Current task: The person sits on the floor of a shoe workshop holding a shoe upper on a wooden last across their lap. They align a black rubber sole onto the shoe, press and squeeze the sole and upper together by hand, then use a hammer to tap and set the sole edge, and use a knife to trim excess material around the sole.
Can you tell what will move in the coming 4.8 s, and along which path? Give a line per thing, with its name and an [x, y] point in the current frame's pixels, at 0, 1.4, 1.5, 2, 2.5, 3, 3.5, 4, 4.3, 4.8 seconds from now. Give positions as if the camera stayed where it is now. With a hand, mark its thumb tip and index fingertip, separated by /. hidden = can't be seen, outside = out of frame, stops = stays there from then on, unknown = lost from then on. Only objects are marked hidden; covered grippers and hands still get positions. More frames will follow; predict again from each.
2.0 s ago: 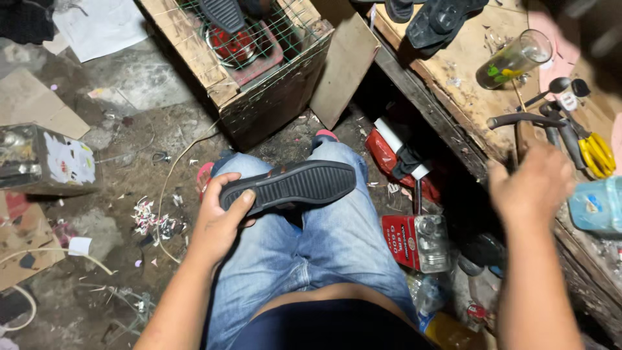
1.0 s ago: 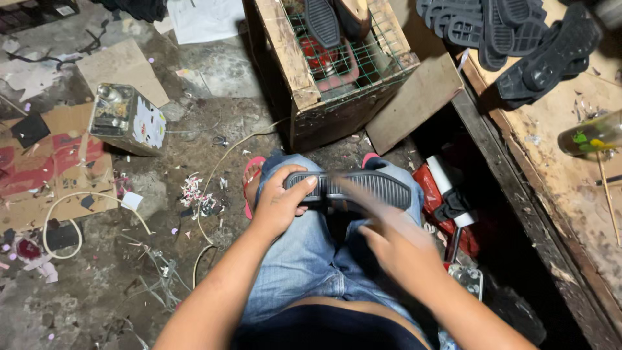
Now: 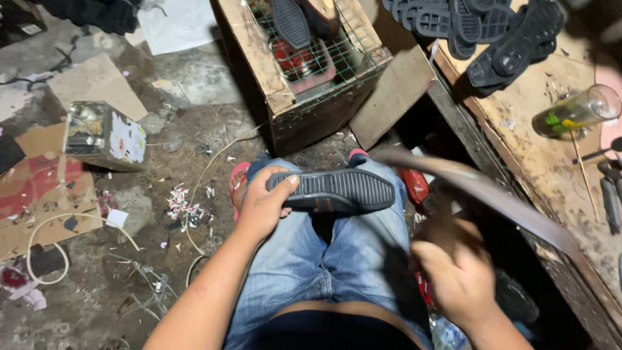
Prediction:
black loafer on a wooden last: [332, 192] [334, 227] [332, 243] [328, 241] [318, 234] [325, 240] [312, 234] [323, 240] [327, 240] [328, 240]
cobbler's hammer with wooden handle: [457, 199] [444, 235] [423, 244] [397, 228] [365, 214] [379, 210] [349, 199] [363, 192] [371, 182] [354, 167]
left hand: [295, 178]/[293, 175] [307, 209]/[307, 186] [310, 216]/[312, 201] [311, 215]/[309, 204] [313, 211]/[307, 198] [298, 179]/[296, 203] [308, 176]/[300, 197] [305, 173]/[302, 197] [300, 172]/[298, 197] [304, 167]/[303, 187]
right hand: [407, 241]/[405, 247] [422, 245]/[420, 240] [401, 257]/[404, 257] [375, 242]/[379, 241] [337, 232]/[363, 223] [356, 225]/[363, 227] [324, 221]/[347, 210] [335, 210]/[348, 208] [344, 198]/[352, 199] [329, 187]/[342, 188]

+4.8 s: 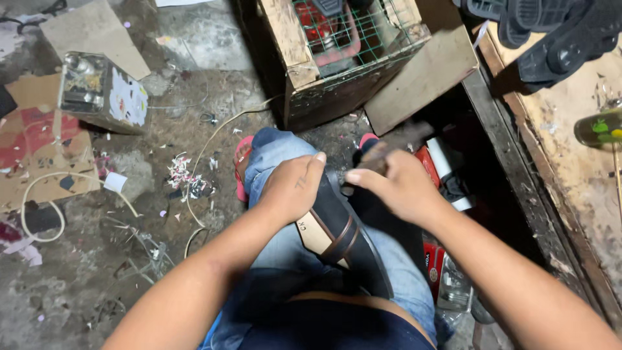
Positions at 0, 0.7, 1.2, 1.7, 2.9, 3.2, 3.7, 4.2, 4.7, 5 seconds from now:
black loafer on a wooden last: [340, 231] [343, 232] [339, 224] [342, 222] [347, 205] [356, 181] [367, 177] [373, 178] [374, 177] [374, 173]
cobbler's hammer with wooden handle: [379, 158] [388, 204] [391, 182] [389, 181] [380, 281] [421, 250] [402, 262] [412, 250] [431, 220] [423, 200]
left hand: [323, 152]/[318, 173] [315, 169]/[319, 186] [314, 171]/[317, 186] [324, 165]/[323, 177] [337, 190]/[352, 195] [347, 180]/[352, 174] [368, 194]/[355, 177] [368, 196]/[356, 177] [371, 201]/[358, 179] [371, 198]/[348, 181]
right hand: [349, 177]/[362, 179] [356, 204]/[377, 201] [358, 190]/[387, 185] [358, 194]/[362, 189] [360, 283]/[386, 278] [388, 242]/[407, 246] [368, 248]/[393, 252] [377, 234]/[401, 240] [396, 224]/[419, 227] [390, 207]/[408, 214]

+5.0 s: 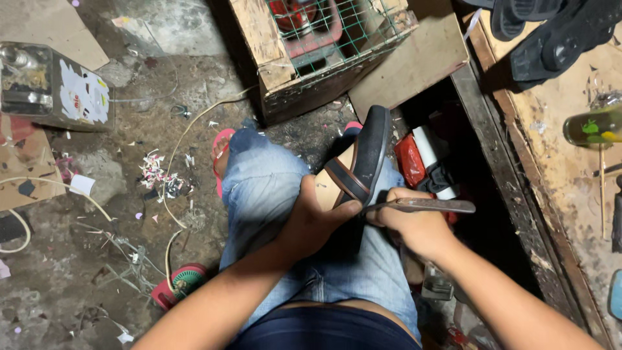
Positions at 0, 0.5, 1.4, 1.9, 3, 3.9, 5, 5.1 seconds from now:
black loafer on a wooden last: [358, 177] [349, 187] [286, 251] [289, 247] [292, 242] [298, 234] [293, 255] [323, 249]
cobbler's hammer with wooden handle: [408, 205] [399, 251] [348, 226] [357, 239] [354, 192] [367, 186] [429, 248] [454, 233]
left hand: [355, 206]/[331, 184] [345, 236]/[327, 197] [263, 178]/[272, 177] [265, 162]/[277, 158] [262, 145]/[288, 168] [332, 260]/[309, 202] [360, 296]/[348, 233] [372, 297]/[360, 226]
right hand: [375, 213]/[394, 219] [364, 254]/[394, 237] [328, 231]/[337, 237] [330, 248]/[346, 236] [321, 208]/[337, 201] [353, 204]/[359, 190] [385, 267]/[405, 254] [413, 246]/[425, 240]

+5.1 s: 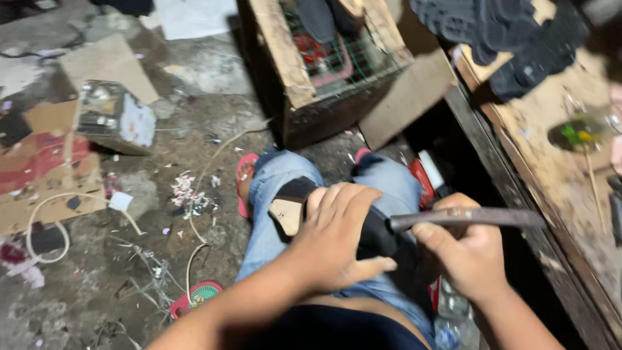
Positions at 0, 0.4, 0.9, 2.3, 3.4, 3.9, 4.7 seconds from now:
black loafer on a wooden last: [340, 222] [340, 228] [333, 226] [334, 232] [343, 195] [345, 194] [350, 192]
cobbler's hammer with wooden handle: [455, 216] [450, 252] [412, 215] [377, 198] [390, 219] [403, 202] [427, 197]
left hand: [384, 267]/[371, 198] [372, 268]/[375, 227] [368, 268]/[376, 229] [308, 191]/[302, 183] [311, 197]/[298, 178] [310, 189]/[299, 178] [310, 187]/[301, 175]
right hand: [419, 230]/[430, 225] [423, 264]/[434, 264] [384, 241]/[394, 236] [351, 223]/[364, 218] [394, 267]/[400, 252] [390, 251]/[404, 221] [421, 256]/[422, 242]

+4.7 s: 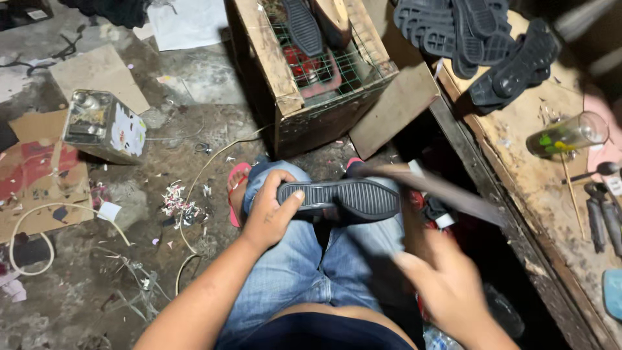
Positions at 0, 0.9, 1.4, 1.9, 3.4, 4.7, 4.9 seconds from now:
cobbler's hammer with wooden handle: [413, 204] [391, 236] [450, 232] [591, 257] [381, 200] [524, 298] [359, 214]
left hand: [299, 195]/[291, 184] [329, 194]/[332, 184] [325, 198]/[328, 188] [325, 196]/[329, 188] [302, 190]/[295, 184] [306, 223]/[295, 185] [306, 221]/[296, 187]
right hand: [408, 262]/[410, 248] [395, 263]/[411, 251] [438, 274]/[448, 263] [502, 265]/[504, 259] [389, 248]/[393, 249] [392, 251]/[391, 236] [364, 259]/[376, 241]

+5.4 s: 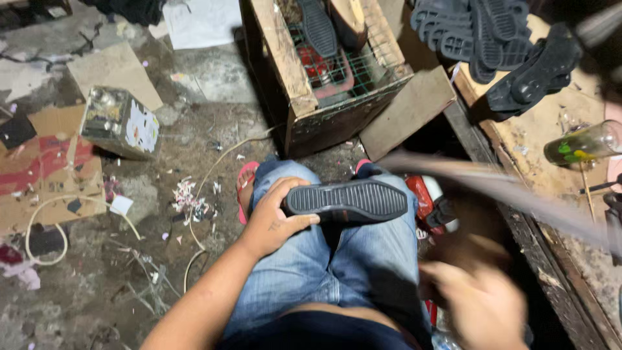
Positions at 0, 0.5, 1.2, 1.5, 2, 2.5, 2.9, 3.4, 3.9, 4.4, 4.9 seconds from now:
black loafer on a wooden last: [345, 201] [346, 202] [309, 242] [310, 244] [308, 244] [305, 238] [311, 238] [329, 248] [334, 262] [328, 253] [344, 254]
cobbler's hammer with wooden handle: [476, 209] [522, 311] [386, 241] [374, 222] [360, 209] [360, 209] [337, 183] [432, 240] [424, 285] [388, 234] [414, 242]
left hand: [317, 222]/[307, 186] [318, 223]/[309, 189] [307, 192]/[308, 195] [305, 195]/[305, 194] [309, 190]/[305, 191] [303, 184]/[298, 186] [308, 183]/[294, 178] [311, 191]/[309, 197] [316, 206]/[310, 208] [317, 203]/[309, 203] [325, 237]/[327, 195]
right hand: [438, 270]/[440, 264] [476, 269]/[457, 240] [372, 247]/[371, 244] [359, 232]/[361, 238] [342, 222]/[356, 229] [341, 217]/[349, 220] [311, 205]/[337, 199] [409, 254]/[413, 251] [398, 295]/[404, 291] [362, 251]/[367, 251] [386, 256]/[392, 252]

